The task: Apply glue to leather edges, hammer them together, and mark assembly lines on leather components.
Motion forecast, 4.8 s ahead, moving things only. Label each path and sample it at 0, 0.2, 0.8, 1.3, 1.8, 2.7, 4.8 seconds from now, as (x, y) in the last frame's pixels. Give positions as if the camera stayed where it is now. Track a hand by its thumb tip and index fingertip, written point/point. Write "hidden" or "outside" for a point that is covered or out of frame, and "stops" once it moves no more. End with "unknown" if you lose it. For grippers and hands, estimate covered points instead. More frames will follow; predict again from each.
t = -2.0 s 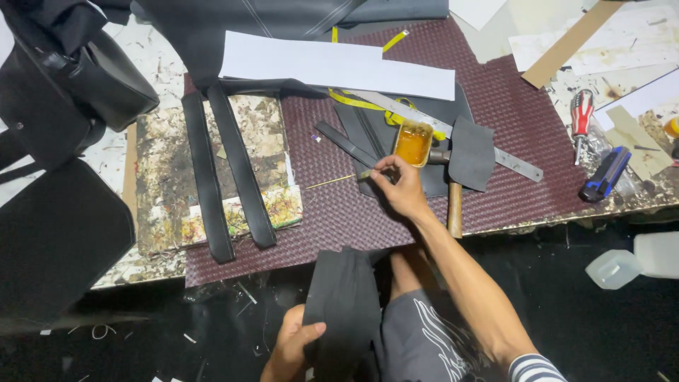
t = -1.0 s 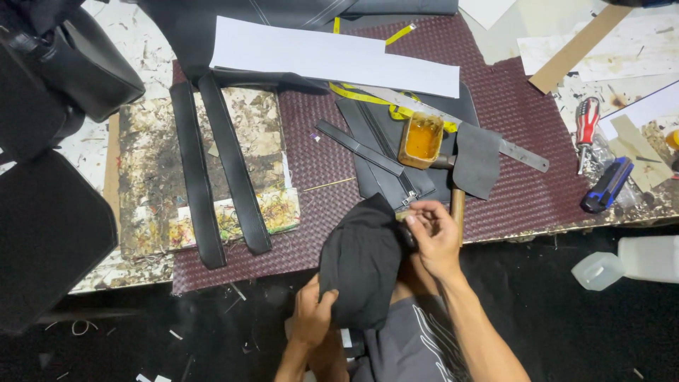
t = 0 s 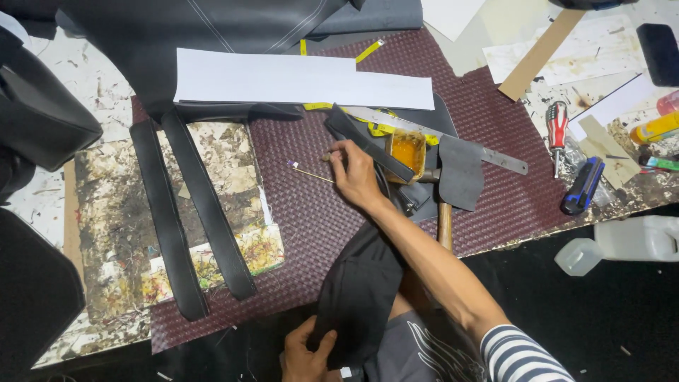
black fabric lining piece: (359, 292) (359, 296) (353, 299) (350, 308) (349, 310) (352, 308) (352, 288)
small glue applicator: (327, 157) (332, 155) (389, 119) (296, 163) hidden hidden (317, 32)
tub of amber glue: (406, 154) (409, 152) (466, 114) stops
wooden-handled hammer: (445, 218) (447, 215) (469, 186) (477, 188) stops
grey leather scrap: (460, 173) (462, 171) (506, 166) stops
steel ruler: (435, 135) (437, 133) (486, 115) (464, 103) stops
yellow measuring tape: (373, 125) (374, 126) (429, 95) (418, 91) stops
black leather panel with zipper: (398, 175) (402, 176) (448, 136) (430, 147) stops
short black leather strap: (373, 146) (375, 145) (435, 109) (429, 137) stops
thin wooden stick: (314, 175) (317, 173) (320, 175) (307, 172) (294, 168) (335, 181) hidden
stack of white paper strips: (302, 80) (302, 80) (302, 80) (302, 80) (302, 80) (302, 80) (319, 34)
left hand: (332, 331)/(331, 320) (331, 341)/(334, 321) (326, 353)/(323, 332) (329, 349)/(330, 327) (327, 353)/(333, 345) (326, 361)/(331, 352) (327, 326)/(318, 291)
right hand: (331, 157)/(332, 151) (336, 155)/(336, 149) (395, 116)/(395, 112) (305, 158)/(302, 155) (302, 144)/(296, 141) (344, 154)/(340, 144) (322, 35)/(324, 27)

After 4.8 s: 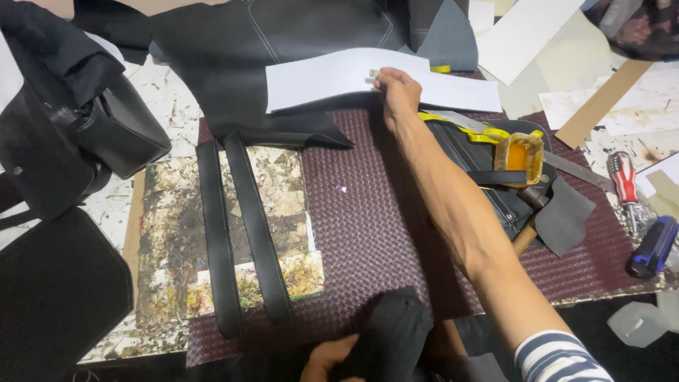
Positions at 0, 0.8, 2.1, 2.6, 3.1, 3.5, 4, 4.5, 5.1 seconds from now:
black fabric lining piece: (390, 334) (448, 368) (403, 284) (414, 277) (419, 288) (413, 291) (412, 288) (430, 296) (421, 284)
small glue applicator: (373, 75) (384, 178) hidden hidden (412, 214) (402, 214) (399, 211) (383, 235) (531, 157)
stack of white paper strips: (377, 77) (368, 196) (385, 173) stops
left hand: (362, 373)/(354, 332) outside (371, 316)/(370, 285) (373, 306)/(372, 288) (374, 312)/(370, 290) (378, 327)/(373, 300) (362, 319)/(361, 292) (377, 331)/(374, 293) (373, 299)/(362, 278)
right hand: (378, 78)/(381, 71) (393, 175)/(385, 173) (452, 234)/(453, 227) (444, 191)/(438, 179) (422, 208)/(418, 200) (408, 212)/(408, 201) (407, 211)/(406, 202) (393, 227)/(393, 217) (538, 159)/(563, 143)

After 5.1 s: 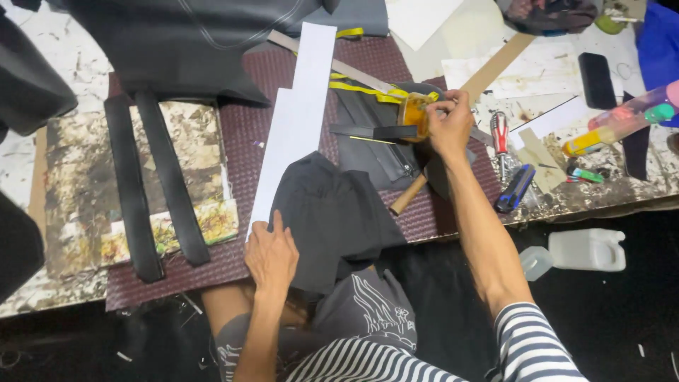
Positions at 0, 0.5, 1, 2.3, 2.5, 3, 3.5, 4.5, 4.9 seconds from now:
black fabric lining piece: (331, 218) (334, 218) (331, 221) (335, 219) (336, 215) (332, 210) (324, 209) (290, 204) (290, 204)
small glue applicator: (423, 108) (421, 115) (438, 122) (436, 121) (419, 117) (437, 127) (422, 138) (291, 155) (283, 171)
short black leather strap: (373, 132) (373, 132) (378, 127) (357, 129) stops
left hand: (287, 230)/(278, 213) (304, 191)/(303, 159) (347, 155)/(360, 123) (330, 168)/(329, 158) (286, 211)/(288, 202) (276, 222)/(278, 213) (276, 223)/(278, 214) (269, 222)/(271, 212) (267, 221)/(270, 210)
right hand: (429, 110)/(445, 95) (424, 117)/(433, 101) (441, 123)/(461, 110) (440, 128)/(452, 113) (425, 117)/(435, 104) (444, 128)/(458, 116) (427, 137)/(441, 125) (299, 155)/(306, 140) (291, 171)/(294, 157)

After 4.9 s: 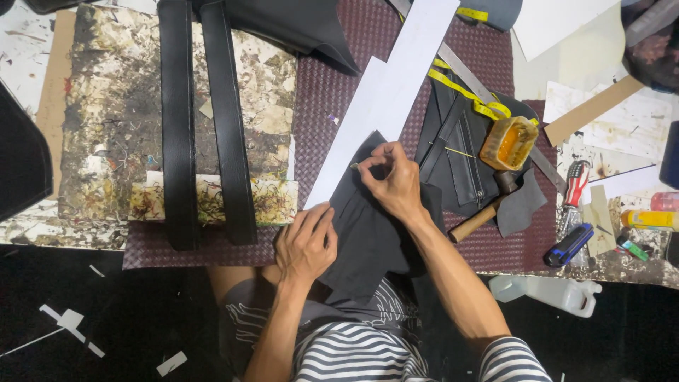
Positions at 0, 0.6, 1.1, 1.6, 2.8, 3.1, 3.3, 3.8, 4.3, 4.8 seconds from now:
small glue applicator: (355, 167) (359, 161) (367, 149) (377, 135) (374, 134) (378, 133) (383, 126) (378, 130) (372, 136) (396, 120)
right hand: (363, 168)/(375, 155) (364, 165)/(376, 152) (372, 152)/(386, 141) (380, 139)/(396, 130) (380, 139)/(391, 133) (382, 136)/(395, 126) (390, 129)/(408, 117) (384, 133)/(403, 117) (381, 139)/(397, 125) (403, 123)/(424, 115)

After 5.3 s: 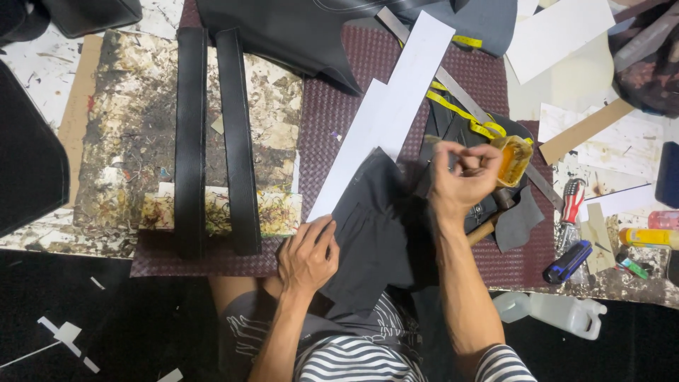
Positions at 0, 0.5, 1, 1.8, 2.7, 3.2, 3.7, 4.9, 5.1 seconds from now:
black fabric lining piece: (378, 236) (378, 236) (378, 236) (396, 245) (397, 234) (373, 225) (367, 228) (410, 220) (406, 216)
small glue applicator: (431, 139) (357, 182) (403, 144) (505, 165) (458, 186) (477, 180) (526, 227) (354, 181) (351, 180)
left hand: (329, 233)/(335, 223) (330, 233)/(336, 222) (330, 233)/(337, 223) (343, 228)/(350, 223) (345, 230)/(348, 212) (411, 262)/(418, 248) (437, 237)/(433, 240) (334, 253)/(333, 240) (333, 254)/(331, 241)
right hand: (437, 144)/(469, 148) (365, 185)/(381, 176) (413, 146)/(434, 143) (506, 170)/(520, 160) (463, 191)/(489, 184) (483, 184)/(501, 189) (531, 232)/(552, 241) (360, 184)/(373, 171) (358, 183)/(371, 171)

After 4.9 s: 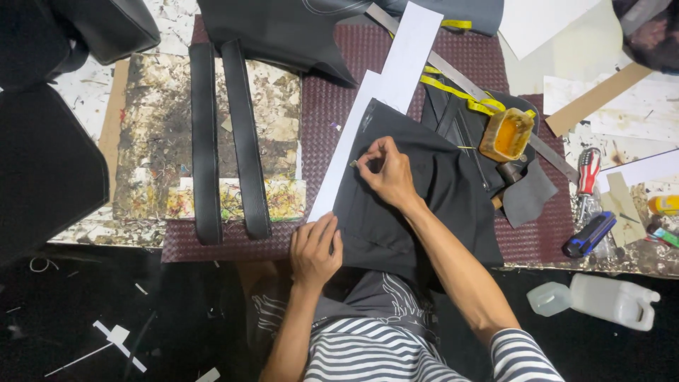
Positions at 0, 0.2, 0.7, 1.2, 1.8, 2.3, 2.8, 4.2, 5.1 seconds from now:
small glue applicator: (354, 163) (352, 163) (361, 142) (363, 124) (356, 147) (352, 159) (486, 112) (349, 186) (350, 162)
left hand: (339, 231)/(337, 218) (338, 231)/(336, 219) (336, 229)/(336, 217) (336, 229)/(334, 217) (336, 229)/(334, 217) (335, 228)/(334, 216) (336, 230)/(335, 218) (355, 257)/(344, 236) (350, 256)/(341, 234)
right hand: (361, 166)/(371, 152) (359, 165)/(370, 152) (367, 145)/(379, 133) (368, 126)/(378, 116) (361, 149)/(374, 138) (361, 162)/(376, 149) (491, 117)/(516, 115) (356, 189)/(368, 176) (359, 160)/(368, 151)

